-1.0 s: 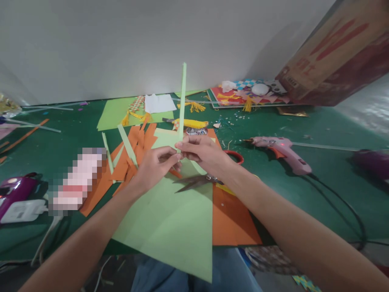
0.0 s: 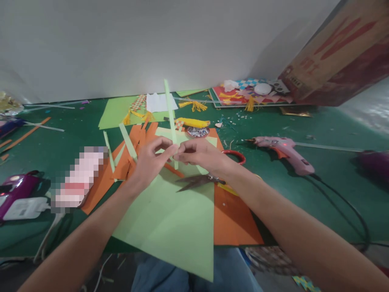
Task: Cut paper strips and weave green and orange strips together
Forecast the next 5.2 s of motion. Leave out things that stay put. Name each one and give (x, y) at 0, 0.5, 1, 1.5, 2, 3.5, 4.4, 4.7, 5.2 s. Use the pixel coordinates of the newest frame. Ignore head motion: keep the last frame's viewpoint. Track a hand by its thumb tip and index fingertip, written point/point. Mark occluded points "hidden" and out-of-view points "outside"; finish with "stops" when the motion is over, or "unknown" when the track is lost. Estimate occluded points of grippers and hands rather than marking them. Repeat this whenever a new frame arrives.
narrow light green paper strip: (172, 126) (163, 123) (164, 124) (158, 129) (158, 129) (170, 141) stops
left hand: (180, 146)/(174, 152) (175, 142)/(170, 152) (179, 143)/(173, 154) (167, 137)/(164, 148) (166, 136)/(163, 146) (173, 142)/(172, 152) (181, 144)/(174, 156) (177, 142)/(171, 154) (171, 140)/(168, 151)
right hand: (171, 157)/(182, 160) (175, 148)/(179, 153) (176, 149)/(181, 153) (174, 153)/(179, 156) (169, 155)/(173, 159) (168, 154)/(181, 159) (177, 148)/(182, 155) (177, 150)/(184, 156) (180, 152)/(187, 155)

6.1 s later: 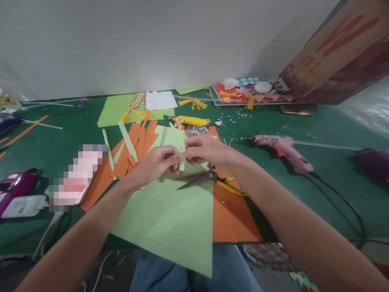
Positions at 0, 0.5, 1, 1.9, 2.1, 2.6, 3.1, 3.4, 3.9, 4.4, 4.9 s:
narrow light green paper strip: (181, 149) (187, 134) (184, 146) (184, 129) (187, 128) (185, 137) (185, 143) (181, 147) (178, 157) stops
left hand: (189, 157)/(178, 166) (189, 160)/(178, 170) (190, 160)/(180, 169) (189, 158)/(182, 167) (187, 157)/(183, 167) (187, 155)/(185, 166) (183, 157)/(182, 167) stops
right hand: (185, 157)/(194, 157) (190, 155)/(193, 156) (189, 160)/(196, 159) (186, 153)/(189, 154) (186, 151)/(189, 152) (186, 151)/(187, 152) (189, 144)/(191, 146) (184, 151)/(184, 151) (184, 150)/(185, 151) (176, 151)/(186, 152) (180, 143)/(192, 145)

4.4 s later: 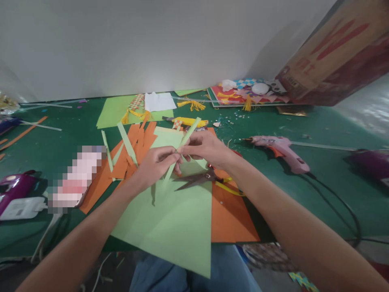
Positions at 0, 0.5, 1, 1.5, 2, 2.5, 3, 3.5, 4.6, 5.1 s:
narrow light green paper strip: (176, 157) (177, 156) (175, 157) (172, 155) (175, 155) (177, 155) (177, 153) (178, 151) (198, 119) (188, 137)
left hand: (179, 156)/(180, 166) (180, 156)/(178, 171) (180, 153)/(177, 168) (177, 150)/(174, 166) (179, 152)/(175, 167) (179, 156)/(177, 171) (182, 151)/(180, 166) (181, 151)/(181, 166) (159, 137)/(162, 150) (120, 121)/(127, 128)
right hand: (175, 152)/(185, 154) (178, 144)/(191, 146) (180, 141)/(193, 144) (186, 132)/(195, 137) (179, 153)/(183, 154) (193, 144)/(195, 145) (178, 144)/(189, 147) (181, 152)/(183, 155) (226, 108)/(236, 116) (202, 132)/(207, 135)

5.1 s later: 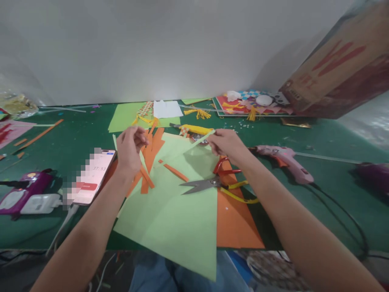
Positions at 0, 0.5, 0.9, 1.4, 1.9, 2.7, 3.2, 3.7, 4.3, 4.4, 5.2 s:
narrow light green paper strip: (196, 144) (178, 152) (178, 164) (172, 158) stops
narrow light green paper strip: (115, 145) (115, 145) (115, 145) (115, 145) (115, 145) hidden hidden (155, 136) (179, 166) (179, 166) (154, 143)
folded orange paper strip: (148, 175) (148, 175) (148, 175) (148, 175) (154, 189) stops
left hand: (136, 126)/(142, 133) (131, 128)/(135, 129) (154, 144)/(157, 143) (140, 143)/(143, 147) (154, 150)/(154, 157) (121, 147)/(122, 138) (116, 147)/(120, 131) (154, 135)/(151, 123) (180, 145)/(178, 142) (181, 146)/(177, 148) (143, 127)/(144, 134)
right hand: (209, 139)/(214, 142) (202, 134)/(202, 143) (186, 158)/(178, 157) (184, 158)/(177, 157) (183, 159)/(177, 160) (183, 159)/(178, 160) (183, 158)/(178, 159) (178, 155)/(175, 157) (174, 158)/(181, 167) (172, 161)/(182, 169) (177, 166)/(182, 174)

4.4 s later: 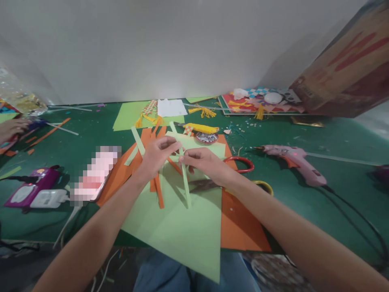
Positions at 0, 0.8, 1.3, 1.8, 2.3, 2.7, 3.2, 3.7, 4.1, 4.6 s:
narrow light green paper strip: (183, 164) (158, 140) (166, 143) (181, 143) (182, 144) (177, 142) stops
wide orange paper strip: hidden hidden hidden (149, 167) (148, 166) (148, 166) (171, 168) (195, 141) (193, 143) (189, 146)
long narrow orange paper strip: hidden hidden hidden hidden hidden hidden hidden hidden (154, 122) (141, 122)
left hand: (185, 144)/(181, 146) (147, 125)/(147, 132) (130, 122)/(131, 127) (157, 147)/(160, 138) (151, 148)/(159, 137) (147, 144)/(156, 131) (182, 148)/(181, 137) (156, 143)/(157, 140) (153, 134)/(155, 133) (144, 127)/(144, 126)
right hand: (176, 159)/(185, 168) (180, 164)/(185, 172) (191, 158)/(198, 166) (195, 154)/(209, 158) (194, 151)/(194, 153) (194, 150)/(194, 153) (178, 154)/(185, 164) (194, 134)/(202, 147) (193, 134)/(202, 148) (191, 137)/(199, 152)

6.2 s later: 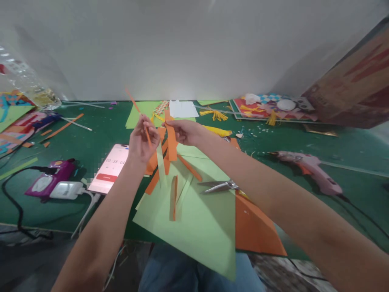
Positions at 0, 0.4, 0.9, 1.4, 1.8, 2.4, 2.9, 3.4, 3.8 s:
narrow light green paper strip: (198, 141) (198, 141) (198, 141) (198, 141) (198, 141) (198, 141) (200, 140) (203, 138) (205, 134)
wide orange paper strip: (171, 138) (167, 147) (173, 148) stops
long narrow orange paper strip: (142, 116) (148, 119) (183, 125) (235, 104) (211, 159) (218, 144) (205, 161) (201, 162) (201, 162)
left hand: (142, 117)/(147, 116) (145, 116)/(149, 118) (187, 134)/(182, 138) (190, 138)/(185, 144) (190, 155)/(191, 153) (186, 151)/(192, 152) (178, 149)/(193, 150) (177, 146)/(189, 144) (180, 143)/(186, 142)
right hand: (166, 125)/(165, 129) (170, 130)/(169, 127) (181, 128)/(184, 136) (230, 106)/(227, 108) (208, 154)/(204, 149) (219, 139)/(214, 134) (204, 155)/(197, 156) (213, 149)/(208, 150) (216, 147)/(210, 144)

